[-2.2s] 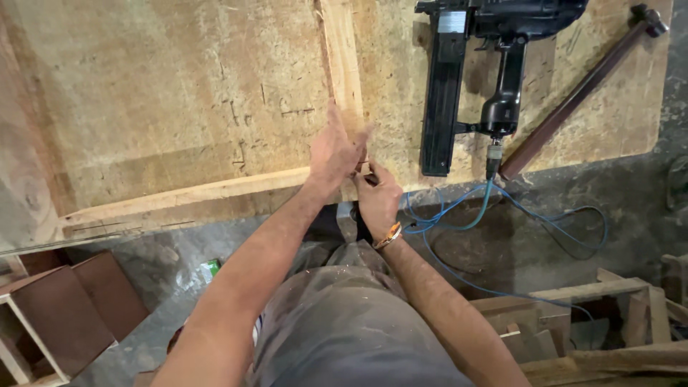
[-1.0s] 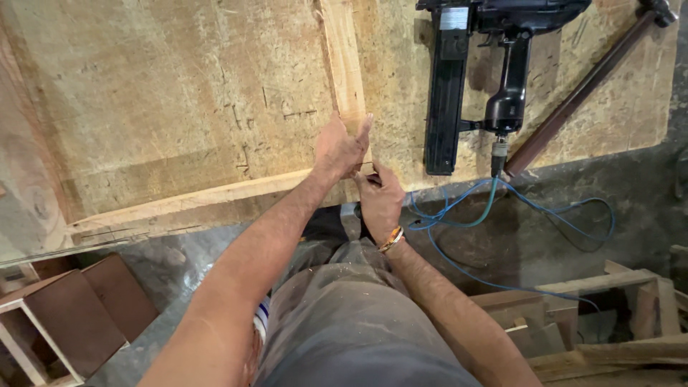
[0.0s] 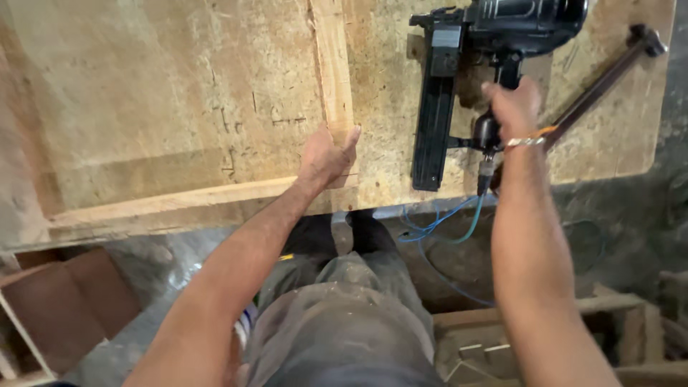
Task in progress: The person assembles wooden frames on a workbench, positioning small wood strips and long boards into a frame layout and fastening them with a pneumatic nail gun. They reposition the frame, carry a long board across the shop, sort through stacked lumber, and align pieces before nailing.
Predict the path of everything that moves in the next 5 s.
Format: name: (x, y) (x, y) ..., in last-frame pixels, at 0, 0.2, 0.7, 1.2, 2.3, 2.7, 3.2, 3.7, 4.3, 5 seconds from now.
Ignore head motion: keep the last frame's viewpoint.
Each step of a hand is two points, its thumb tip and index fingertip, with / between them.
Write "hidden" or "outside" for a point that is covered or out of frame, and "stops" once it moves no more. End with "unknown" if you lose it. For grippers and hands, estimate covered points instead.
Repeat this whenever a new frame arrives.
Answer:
black pneumatic nail gun: (492, 65) (494, 62) (458, 249) (329, 267) (332, 280) (323, 288) (309, 284) (313, 282) (312, 268) (312, 276)
pale thick wooden board: (334, 70) (335, 67) (340, 60) (339, 71) (336, 70) (338, 71) (341, 75) (338, 64) (320, 49) (319, 50)
short wooden strip: (193, 199) (193, 199) (193, 199) (193, 199) (193, 199) (290, 207) (289, 207) (282, 206) (261, 206) (257, 206)
left hand: (357, 131)/(340, 130) (359, 130)/(345, 124) (358, 134)/(339, 130) (357, 128)/(341, 127) (354, 142)/(338, 133) (363, 126)/(331, 107) (362, 126)/(338, 104) (361, 125)/(333, 105) (352, 122)/(330, 95) (352, 123)/(330, 99)
right hand: (487, 80)/(506, 75) (489, 69)/(492, 67) (464, 256)/(452, 241) (334, 268)/(326, 274) (336, 283)/(329, 271) (323, 294)/(317, 277) (305, 290)/(303, 270) (308, 287)/(304, 270) (308, 278)/(293, 283) (309, 289)/(305, 270)

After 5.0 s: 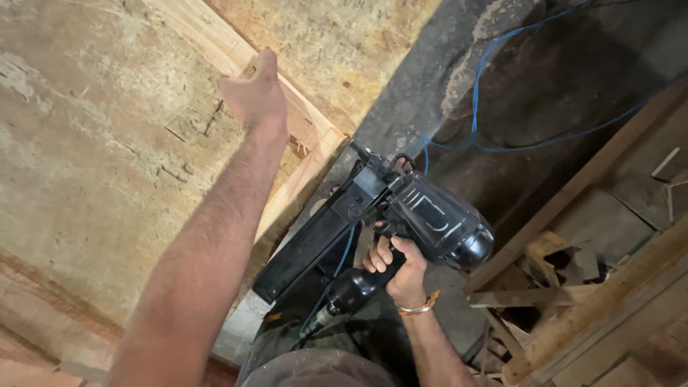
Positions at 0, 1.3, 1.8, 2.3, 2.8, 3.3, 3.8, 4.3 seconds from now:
black pneumatic nail gun: (382, 224) (392, 222) (435, 198) (511, 60) outside outside outside outside
pale thick wooden board: (220, 45) (225, 41) outside outside outside outside outside outside
short wooden strip: (274, 210) (267, 204) (136, 315) (200, 248) (211, 239) (245, 223) (236, 215) (234, 204)
pinkish knotted wooden board: (41, 381) (41, 381) (41, 381) (41, 381) (41, 381) (41, 381) (41, 381) outside
left hand: (270, 50)/(239, 56) (265, 45)/(236, 55) (261, 52)/(216, 50) (282, 165)/(263, 173) (287, 169)/(264, 175) (297, 164)/(284, 163) (90, 277)/(63, 301) (16, 330)/outside
right hand: (398, 240)/(379, 227) (401, 235)/(383, 226) (441, 214)/(422, 203) (501, 70)/(471, 66) outside outside outside (212, 237)/(209, 216)

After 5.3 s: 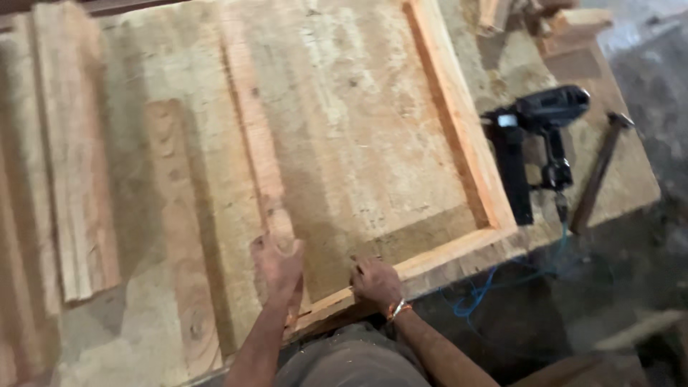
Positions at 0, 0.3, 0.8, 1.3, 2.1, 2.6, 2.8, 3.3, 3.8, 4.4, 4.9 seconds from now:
black pneumatic nail gun: (532, 129) (532, 129) (523, 138) (585, 152) outside outside outside outside outside outside outside
pale thick wooden board: (464, 113) (452, 108) (445, 109) (448, 122) hidden hidden hidden hidden hidden hidden hidden
short wooden strip: (409, 269) (403, 271) (396, 272) (405, 275) (405, 275) (369, 300) (364, 313) (355, 310) (353, 290) (351, 303) (351, 308)
pinkish knotted wooden board: (258, 145) (261, 147) (270, 147) (270, 147) (260, 192) (250, 228) (248, 236) (252, 235) (253, 213) (255, 224) (255, 222)
left hand: (299, 242)/(269, 230) (298, 245)/(272, 225) (489, 254)/(495, 242) (397, 246)/(401, 233) (269, 325)/(296, 293) (271, 348)/(320, 324) (274, 364)/(325, 346) (294, 353)/(329, 327) (300, 321)/(334, 303) (300, 333)/(337, 314) (298, 335)/(335, 316)
right hand: (352, 269)/(353, 257) (477, 191)/(476, 194) (530, 145)/(537, 145) (581, 162)/(593, 156) outside outside outside outside outside outside outside

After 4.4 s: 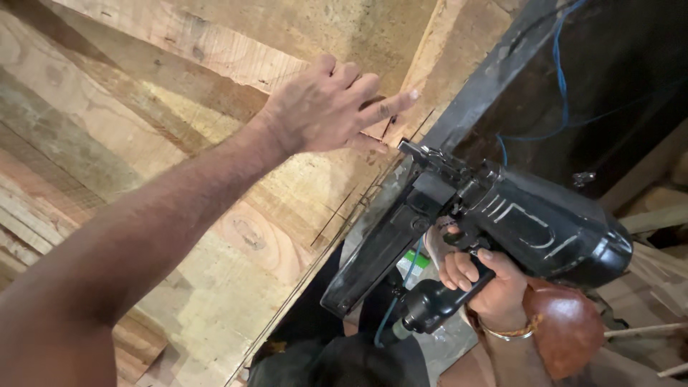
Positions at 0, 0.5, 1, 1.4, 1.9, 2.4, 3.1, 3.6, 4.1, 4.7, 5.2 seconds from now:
black pneumatic nail gun: (473, 231) (474, 228) (474, 218) (482, 221) (490, 205) (487, 208) (491, 197) (467, 216) (461, 213) (449, 212) (497, 234)
short wooden strip: (430, 48) (434, 46) (432, 50) (428, 38) (433, 51) (433, 51) (433, 51) (433, 51) (433, 51) (423, 54) outside
pinkish knotted wooden board: (204, 45) (203, 42) (203, 47) (198, 41) (194, 42) (194, 45) (193, 45) (188, 39) (188, 38) (185, 37) (183, 27)
left hand: (384, 155)/(419, 90) (382, 159)/(418, 94) (381, 156)/(417, 93) (381, 160)/(411, 67) (373, 98)/(331, 91) (372, 87)/(335, 92) (371, 84)/(333, 94) (360, 75)/(331, 86) (358, 69)/(319, 88) (362, 67)/(330, 86) (359, 66)/(333, 84)
right hand: (486, 253)/(452, 234) (490, 250)/(455, 232) (492, 238)/(456, 223) (501, 238)/(469, 232) (502, 233)/(465, 219) (494, 231)/(460, 211) (485, 224)/(461, 212) (483, 241)/(453, 226) (480, 232)/(453, 226) (474, 236)/(443, 224) (510, 258)/(485, 246)

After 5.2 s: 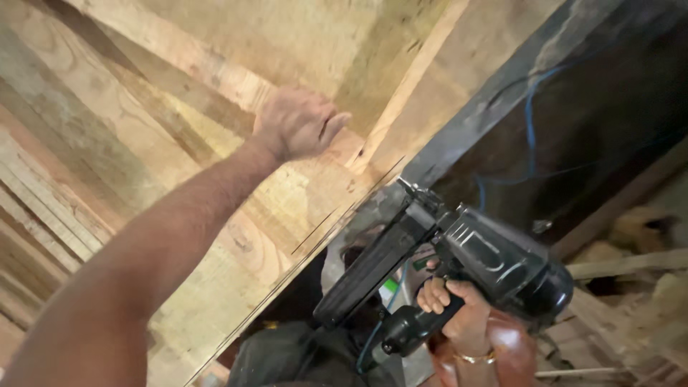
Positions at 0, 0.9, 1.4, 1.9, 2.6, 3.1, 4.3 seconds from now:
black pneumatic nail gun: (441, 263) outside outside outside outside stops
short wooden strip: (417, 70) outside outside outside outside outside hidden
pinkish knotted wooden board: (210, 67) (141, 34) (143, 4) (152, 7) outside outside hidden
left hand: (346, 116)/(324, 126) (339, 137)/(325, 140) (436, 52)/(416, 56) (397, 48)/(378, 53) (237, 83)/(216, 116) (213, 117)/(193, 168) unknown
right hand: (454, 285)/(435, 274) (659, 35)/(659, 42) outside outside outside outside unknown

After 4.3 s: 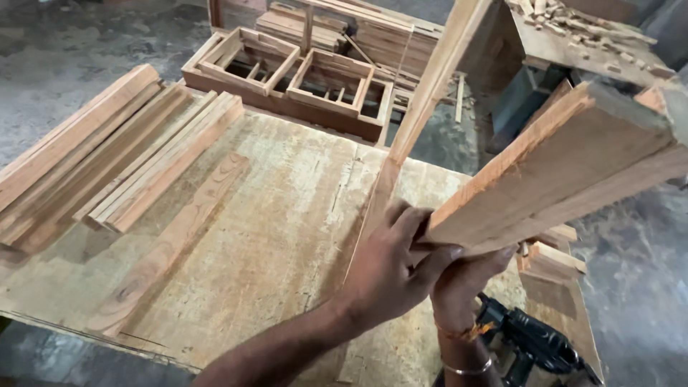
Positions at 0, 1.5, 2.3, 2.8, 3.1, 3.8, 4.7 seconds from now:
pale thick wooden board: (559, 167) hidden (218, 224) (229, 220) (231, 222) (227, 226) (227, 226)
short wooden strip: (378, 199) hidden (355, 159) (353, 156) (353, 156) (348, 158) (348, 158)
pinkish knotted wooden board: (439, 70) hidden (422, 276) (420, 271) (417, 270) (428, 273) (338, 266)
flat swirl-grained wooden plank: (174, 236) (174, 236) (174, 236) (174, 236) (174, 236) (185, 216) (160, 218)
right hand: (510, 245)/(493, 212) (559, 199)/(525, 198) (426, 360)/(427, 348) (414, 379)/(415, 377) (414, 376)/(414, 369) (425, 377)/(436, 376) (214, 266)/(228, 242)

